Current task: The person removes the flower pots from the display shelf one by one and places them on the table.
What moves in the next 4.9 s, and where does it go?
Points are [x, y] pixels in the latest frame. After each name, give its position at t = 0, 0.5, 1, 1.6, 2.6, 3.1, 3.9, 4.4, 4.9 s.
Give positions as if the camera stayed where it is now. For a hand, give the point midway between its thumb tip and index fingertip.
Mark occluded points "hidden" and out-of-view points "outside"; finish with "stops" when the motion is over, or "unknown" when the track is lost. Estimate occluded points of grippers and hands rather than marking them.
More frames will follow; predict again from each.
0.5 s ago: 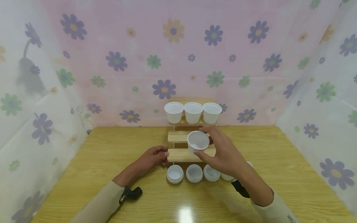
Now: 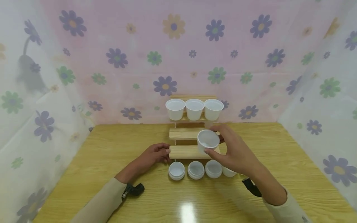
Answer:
round white plastic flower pot: [208, 141] [219, 141] [227, 142] [238, 144] [259, 147] [267, 153] [267, 160] [265, 162] [264, 163]
right hand: [203, 141] [213, 141] [221, 141] [233, 142] [251, 147] [258, 153] [262, 161] [260, 162] [259, 162]

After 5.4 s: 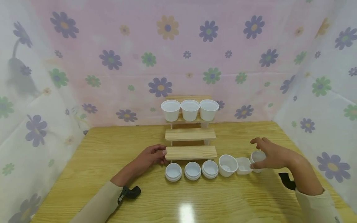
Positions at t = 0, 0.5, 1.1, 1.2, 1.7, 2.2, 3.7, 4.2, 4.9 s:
right hand: [247, 154] [241, 141] [232, 127] [230, 125] [224, 120] [220, 114] [207, 107] stops

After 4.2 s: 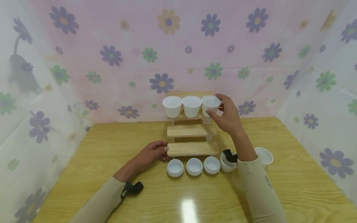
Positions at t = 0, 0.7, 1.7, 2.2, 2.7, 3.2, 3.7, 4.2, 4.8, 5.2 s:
round white plastic flower pot: [210, 105] [211, 105] [214, 103] [211, 105] [203, 111] [197, 120] [193, 128] [188, 138] [187, 147] [182, 154]
right hand: [208, 103] [210, 102] [213, 102] [209, 103] [202, 109] [195, 119] [191, 127] [186, 136] [182, 145] [176, 153]

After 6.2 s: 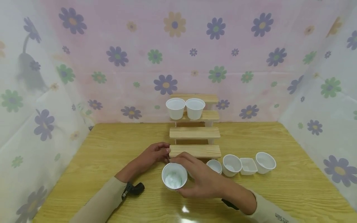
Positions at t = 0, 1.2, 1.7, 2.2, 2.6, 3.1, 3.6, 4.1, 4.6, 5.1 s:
round white plastic flower pot: [175, 177] [176, 186] stops
right hand: [168, 176] [171, 188] [172, 189] [171, 189] [171, 181] [176, 161] [181, 147] [187, 132] [192, 119] [194, 109]

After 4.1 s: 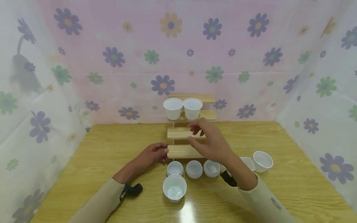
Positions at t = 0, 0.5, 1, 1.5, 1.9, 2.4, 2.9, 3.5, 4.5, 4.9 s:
round white plastic flower pot: [192, 108] [192, 108] [192, 108] [193, 108] [192, 108] [192, 108] [194, 108] [196, 108] [197, 119] [196, 125]
right hand: [185, 133] [189, 120] [191, 109] [190, 104] [189, 103] [188, 105] [190, 104] [193, 106] [193, 116] [193, 122]

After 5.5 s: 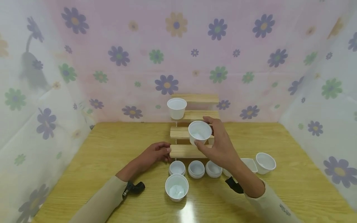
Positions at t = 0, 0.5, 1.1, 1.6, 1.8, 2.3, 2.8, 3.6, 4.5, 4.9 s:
round white plastic flower pot: [200, 133] [201, 139] [202, 146] [202, 154] [202, 158] [201, 169] [203, 181] [202, 187] stops
right hand: [196, 130] [196, 136] [197, 144] [196, 152] [196, 156] [194, 169] [196, 181] [196, 189] [193, 186] [191, 177]

